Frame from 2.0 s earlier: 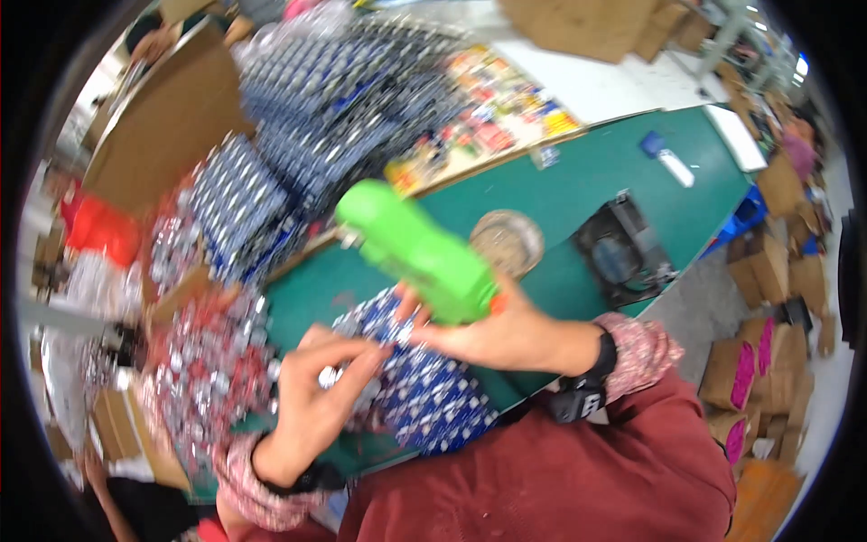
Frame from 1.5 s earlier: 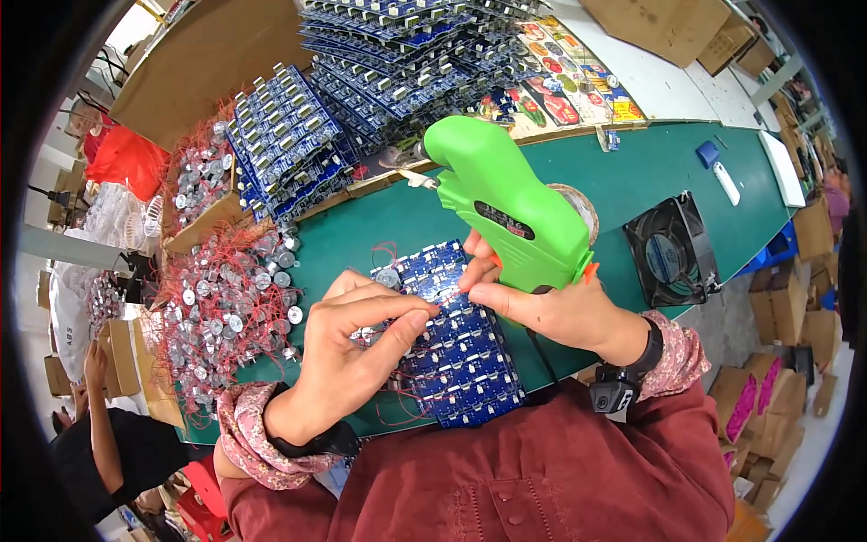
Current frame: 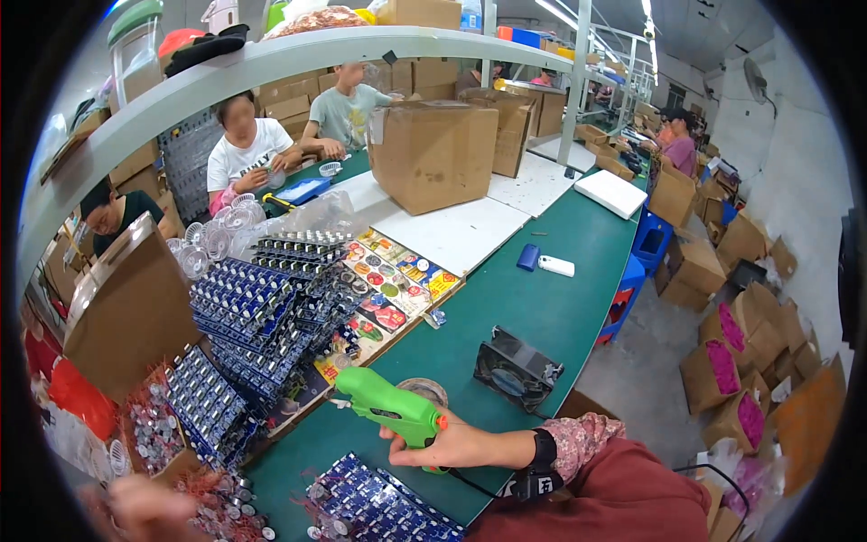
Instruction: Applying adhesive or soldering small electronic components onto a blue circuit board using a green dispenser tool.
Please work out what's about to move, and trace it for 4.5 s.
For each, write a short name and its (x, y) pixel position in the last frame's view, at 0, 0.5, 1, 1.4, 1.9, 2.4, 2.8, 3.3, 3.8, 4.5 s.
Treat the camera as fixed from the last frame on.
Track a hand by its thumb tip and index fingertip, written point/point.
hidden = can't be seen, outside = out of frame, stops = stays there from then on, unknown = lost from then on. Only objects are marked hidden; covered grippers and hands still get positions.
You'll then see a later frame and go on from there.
green soldering gun: (393, 405) (399, 399) (397, 413) (408, 402) (384, 402) (394, 398) (413, 416) (408, 400) (403, 396) (392, 405)
right hand: (396, 460)/(382, 427) (397, 453)/(386, 422) (394, 462)/(383, 436) (405, 452)/(393, 422) (387, 455)/(376, 428) (397, 453)/(386, 430) (414, 469)/(397, 437) (410, 458)/(392, 428) (407, 449)/(396, 423) (395, 452)/(386, 430)

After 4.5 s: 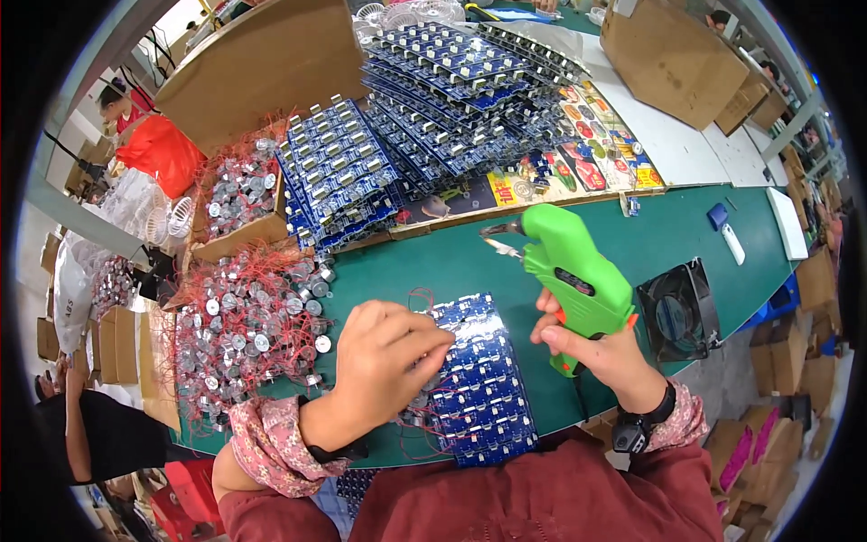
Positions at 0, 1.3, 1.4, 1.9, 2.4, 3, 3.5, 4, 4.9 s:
green soldering gun: (576, 274) (548, 273) (554, 272) (586, 305) (574, 333) (569, 340) stops
left hand: (439, 345)/(445, 338) (460, 327)/(461, 320) (456, 318)/(454, 311) (452, 312)/(449, 307) stops
right hand: (547, 330)/(548, 297) (522, 335)/(516, 301) (522, 335)/(514, 305) (572, 358)/(557, 335) (555, 378)/(549, 361) (547, 381)/(555, 373) stops

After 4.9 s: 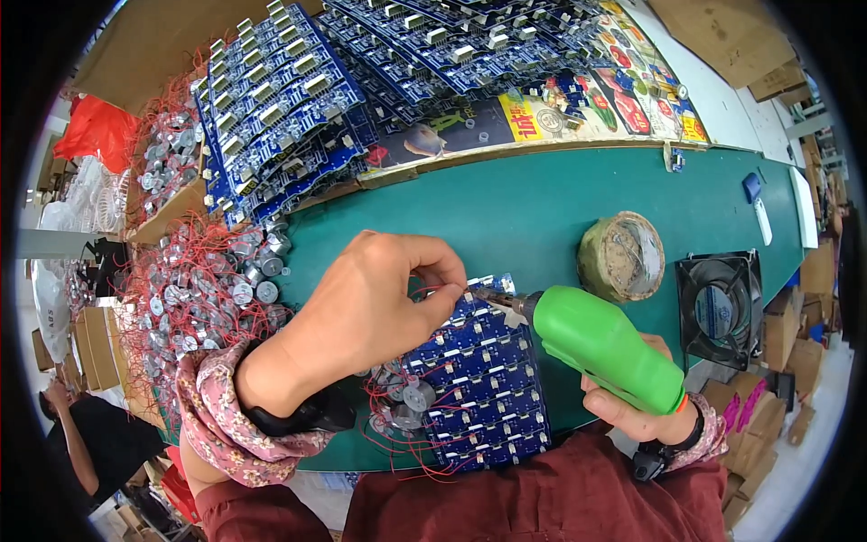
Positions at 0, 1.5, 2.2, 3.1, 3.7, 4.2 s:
green soldering gun: (606, 348) (660, 324) (685, 318) (643, 285) (585, 284) (665, 323)
left hand: (444, 291)/(446, 286) (412, 314)/(412, 300) (261, 304)/(256, 296) (473, 408)/(489, 414) (485, 395)/(499, 392) (458, 348)/(469, 351)
right hand: (578, 404)/(582, 374) (636, 383)/(617, 358) (662, 376)/(641, 354) (541, 424)/(559, 366) (532, 369)/(536, 331) (648, 392)/(620, 344)

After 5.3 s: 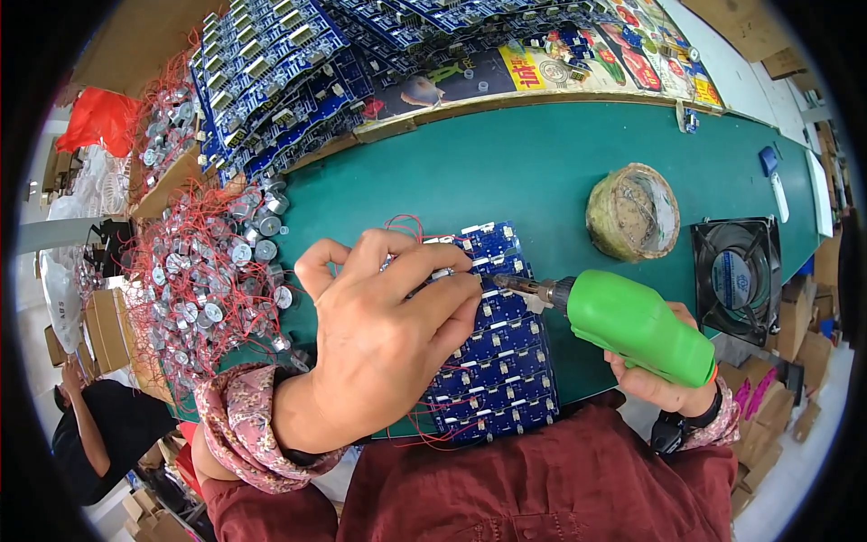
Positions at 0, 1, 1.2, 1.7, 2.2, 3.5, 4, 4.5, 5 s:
green soldering gun: (637, 325) (657, 321) (662, 320) (688, 301) (703, 300) (592, 195) (589, 184) (581, 191) (671, 265)
small silver motor with red wires: hidden hidden hidden hidden (283, 302) (405, 361) (410, 351) hidden hidden
left hand: (455, 300)/(462, 291) (455, 299)/(463, 289) (451, 302)/(458, 292) (391, 277)/(368, 264) (311, 292)/(318, 269) (501, 392)/(504, 353) (501, 352)/(508, 311) (482, 319)/(489, 298) (442, 272)/(451, 264)
right hand: (613, 383)/(616, 351) (633, 382)/(627, 366) (638, 381)/(627, 365) (675, 371)/(637, 327) (687, 368)/(653, 328) (523, 317)/(513, 275) (523, 307)/(501, 251) (533, 306)/(513, 261) (618, 345)/(607, 272)

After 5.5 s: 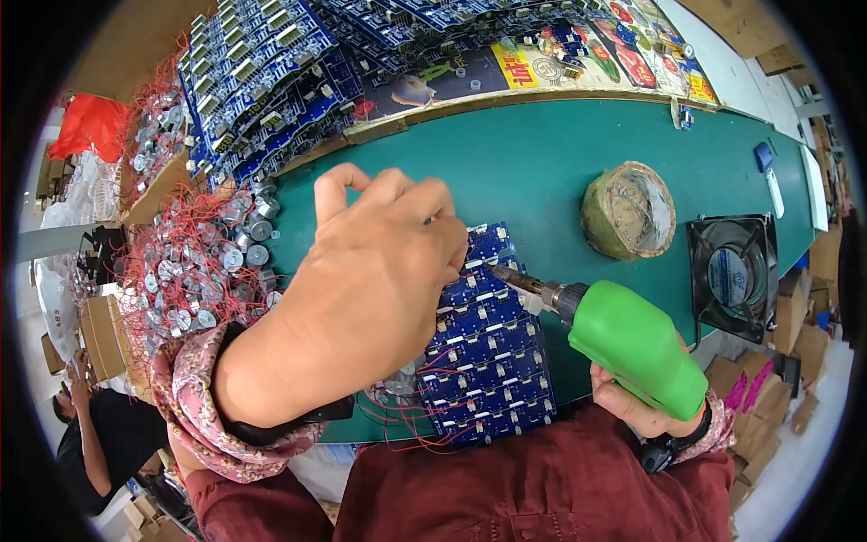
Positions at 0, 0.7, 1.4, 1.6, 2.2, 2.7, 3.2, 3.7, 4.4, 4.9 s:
green soldering gun: (634, 348) (610, 363) (645, 335) (657, 334) (689, 305) (684, 329) (710, 310) (646, 262) (633, 256) (629, 255)
small silver motor with red wires: hidden hidden hidden hidden hidden hidden (239, 344) (301, 378) (422, 426) (426, 379)
left hand: (429, 270)/(435, 270) (431, 267)/(437, 267) (432, 268)/(435, 268) (432, 269)/(435, 268) (195, 341)/(184, 331) (277, 323)/(263, 325) (236, 352)/(235, 349) (459, 401)/(475, 406) (483, 401)/(493, 386) (473, 359)/(488, 342)
right hand: (588, 394)/(598, 370) (585, 392)/(596, 371) (605, 390)/(600, 369) (618, 390)/(607, 352) (659, 370)/(639, 333) (650, 393)/(629, 352) (672, 372)/(655, 330) (553, 407)/(564, 308) (549, 364)/(560, 288) (564, 349)/(571, 287)

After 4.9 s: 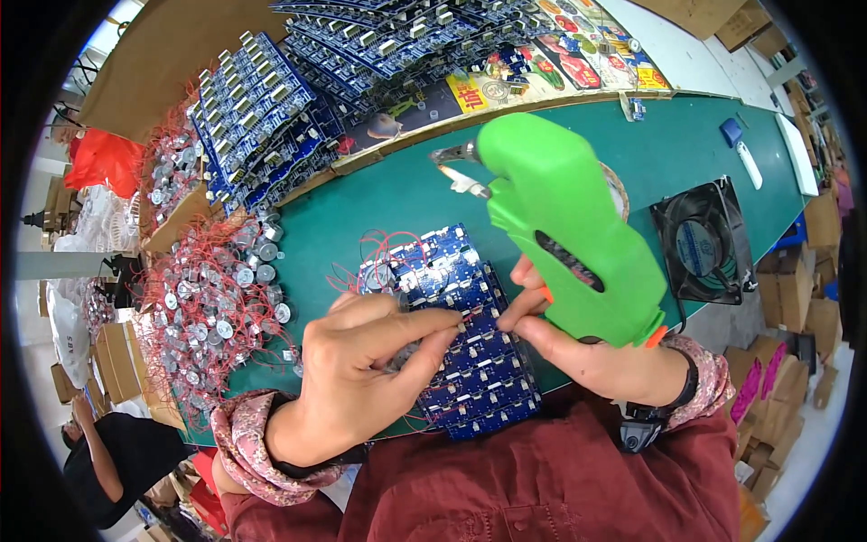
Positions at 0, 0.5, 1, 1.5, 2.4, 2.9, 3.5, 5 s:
green soldering gun: (569, 233) (632, 303) (598, 344) (588, 359) (598, 343) (577, 382) (621, 312) (605, 322)
small silver motor with red wires: (402, 356) (392, 332) hidden hidden hidden hidden hidden (405, 311)
left hand: (443, 339)/(451, 321) (419, 308)/(434, 298) (418, 303)/(430, 296) (421, 301)/(433, 294) (421, 301)/(435, 295) (422, 300)/(434, 293) (423, 299)/(434, 294) (302, 303)/(308, 288)
right hand: (524, 325)/(518, 267) (608, 382)/(581, 321) (567, 394)/(576, 367) (568, 388)/(582, 365) (569, 390)/(577, 367) (571, 376)/(586, 365) (598, 374)/(584, 349) (596, 373)/(595, 351)

